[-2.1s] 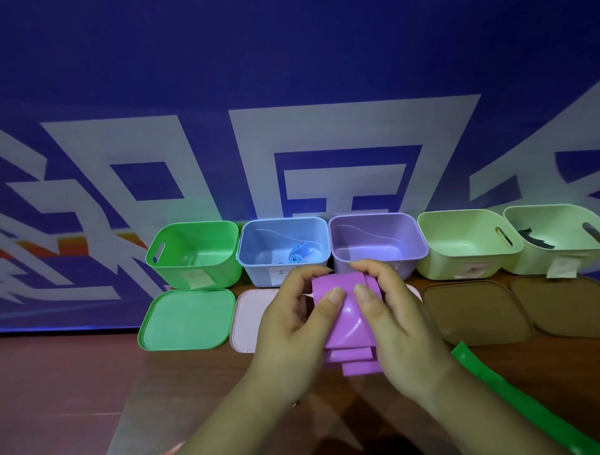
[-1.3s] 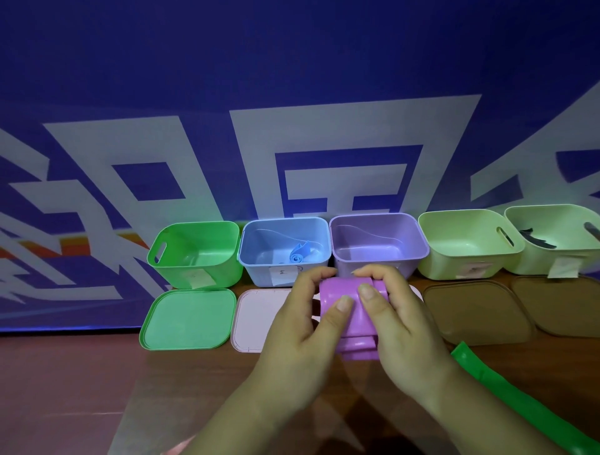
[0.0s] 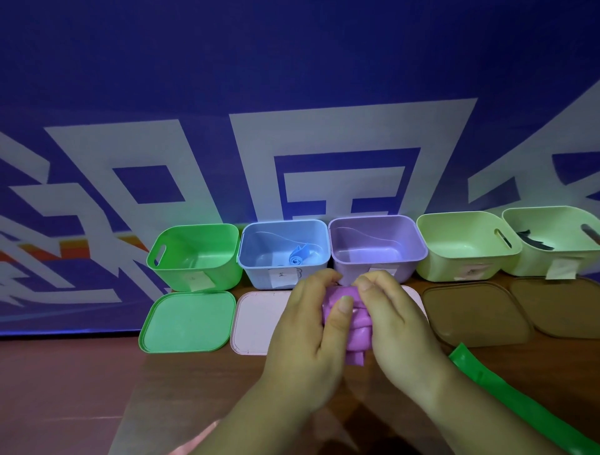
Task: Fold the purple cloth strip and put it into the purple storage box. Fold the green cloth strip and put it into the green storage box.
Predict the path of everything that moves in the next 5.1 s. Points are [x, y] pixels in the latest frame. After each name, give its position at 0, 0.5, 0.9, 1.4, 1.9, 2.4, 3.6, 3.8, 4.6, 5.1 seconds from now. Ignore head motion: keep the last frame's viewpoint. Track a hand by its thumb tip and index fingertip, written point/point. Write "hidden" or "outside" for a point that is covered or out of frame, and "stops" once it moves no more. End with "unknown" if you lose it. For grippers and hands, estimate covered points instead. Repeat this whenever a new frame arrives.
purple cloth strip: [354, 321] [353, 311] [349, 310] [350, 303] [357, 286] [370, 242] [369, 252] stops
green cloth strip: [520, 403] [520, 403] [520, 403] [520, 403] [520, 403] [520, 403] [520, 403] [520, 403] [493, 345] [526, 349]
left hand: [348, 299]/[343, 276] [354, 311]/[350, 282] [340, 295]/[342, 284] [339, 280]/[346, 278] [357, 288]/[356, 268] [372, 244]/[376, 233] [400, 286]/[391, 263] [424, 335]/[415, 303] [471, 359]/[463, 345] [489, 354]/[486, 351]
right hand: [357, 277]/[352, 295] [358, 273]/[347, 286] [363, 274]/[343, 287] [362, 280]/[351, 280] [370, 272]/[366, 262] [400, 263]/[400, 258] [437, 318]/[443, 301] [472, 358]/[475, 334] [497, 383]/[480, 366] [517, 370]/[517, 365]

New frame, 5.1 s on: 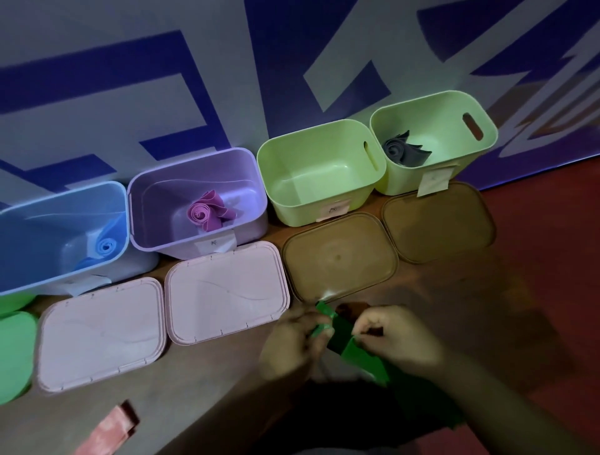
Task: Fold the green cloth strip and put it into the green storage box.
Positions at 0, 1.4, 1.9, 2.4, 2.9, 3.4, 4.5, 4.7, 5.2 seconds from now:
green cloth strip: [349, 345] [267, 388] outside hidden hidden hidden [210, 429] [218, 419] outside
green cloth strip: hidden [359, 351] [363, 394] outside outside outside hidden hidden hidden
green cloth strip: hidden hidden hidden outside outside outside [341, 348] [340, 350] [348, 393]
left hand: [330, 331]/[332, 321] [237, 340]/[248, 343] [223, 347]/[237, 347] [158, 443]/[176, 451] outside outside [237, 364]/[237, 360] [235, 362]/[237, 358] [206, 392]/[208, 387]
right hand: [359, 339]/[356, 339] [324, 315]/[323, 313] [329, 348]/[325, 355] outside outside outside [323, 324]/[314, 315] [323, 330]/[323, 327] [300, 361]/[298, 359]

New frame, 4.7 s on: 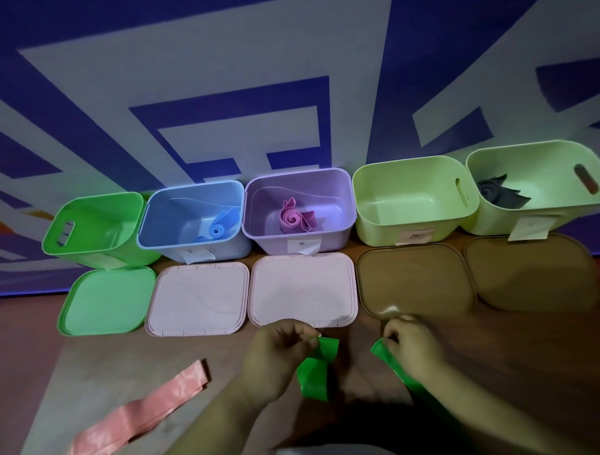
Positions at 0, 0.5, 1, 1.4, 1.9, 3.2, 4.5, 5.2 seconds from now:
green cloth strip: [317, 368] [305, 385] [137, 442] outside outside [265, 359] [179, 389] outside
green cloth strip: [401, 373] [414, 404] outside outside outside hidden hidden hidden
green cloth strip: hidden hidden [416, 396] [416, 396] [416, 396] [416, 396] [250, 389] outside
left hand: [311, 345]/[315, 342] [294, 355]/[299, 350] [130, 370]/[120, 369] outside outside [266, 339]/[269, 337] [170, 346]/[165, 345] outside
right hand: [387, 348]/[388, 345] [371, 360]/[371, 356] [173, 429]/[160, 439] outside outside [381, 346]/[375, 334] [264, 365]/[259, 366] outside

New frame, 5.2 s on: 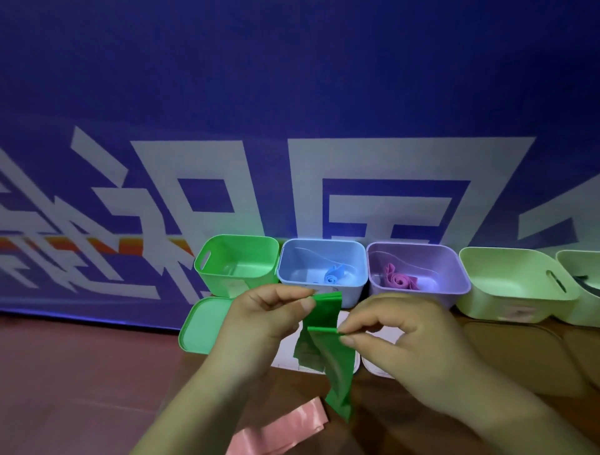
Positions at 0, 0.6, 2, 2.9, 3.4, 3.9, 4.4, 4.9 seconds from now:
green cloth strip: [317, 324] [295, 351] [310, 330] [413, 335] [486, 360] [466, 358] [422, 347] [364, 336]
green cloth strip: [337, 368] [287, 356] hidden hidden hidden hidden hidden hidden
left hand: [321, 305]/[316, 291] [290, 295]/[295, 285] [303, 299]/[299, 277] [401, 303]/[412, 287] [455, 320]/[463, 291] [443, 318]/[456, 301] [415, 305]/[410, 288] [353, 303]/[356, 281]
right hand: [344, 338]/[339, 330] [310, 304]/[305, 301] [318, 290]/[316, 280] [423, 312]/[423, 290] [474, 312]/[473, 301] [470, 324]/[468, 298] [422, 301]/[421, 295] [369, 287]/[364, 286]

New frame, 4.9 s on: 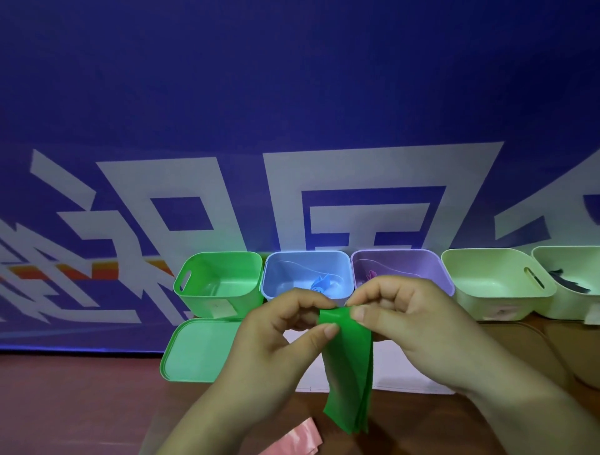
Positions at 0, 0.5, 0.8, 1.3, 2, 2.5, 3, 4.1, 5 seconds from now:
green cloth strip: [349, 366] [286, 348] [258, 351] [245, 338] [230, 332] [218, 343] [211, 338] [236, 354] [330, 358]
left hand: [335, 329]/[337, 307] [277, 319]/[281, 303] [254, 326]/[259, 300] [242, 323]/[245, 297] [229, 318]/[233, 298] [217, 314]/[224, 302] [209, 323]/[213, 299] [244, 321]/[249, 290] [337, 336]/[328, 290]
right hand: [351, 311]/[346, 310] [292, 325]/[287, 297] [269, 319]/[262, 299] [258, 310]/[253, 296] [241, 323]/[240, 296] [238, 324]/[235, 303] [226, 319]/[226, 305] [259, 337]/[255, 307] [354, 319]/[347, 306]

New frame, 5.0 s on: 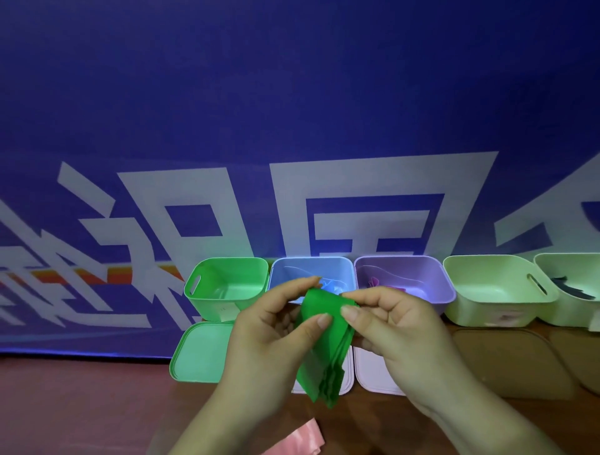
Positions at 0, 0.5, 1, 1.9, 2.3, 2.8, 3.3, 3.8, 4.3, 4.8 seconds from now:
green cloth strip: [325, 344] [380, 343] [420, 337] [430, 329] [436, 327] [444, 327] [442, 324] [438, 320] [444, 320] [447, 321]
left hand: [331, 324]/[323, 283] [386, 314]/[377, 277] [427, 311]/[412, 272] [427, 308]/[413, 281] [427, 301]/[414, 280] [439, 310]/[422, 274] [438, 310]/[423, 279] [430, 303]/[418, 281] [430, 314]/[423, 282] [439, 316]/[420, 284]
right hand: [348, 311]/[341, 300] [393, 326]/[393, 294] [431, 318]/[427, 294] [431, 314]/[433, 282] [440, 306]/[434, 279] [450, 289]/[433, 286] [450, 292]/[433, 279] [444, 313]/[438, 279] [439, 306]/[440, 283] [452, 306]/[437, 284]

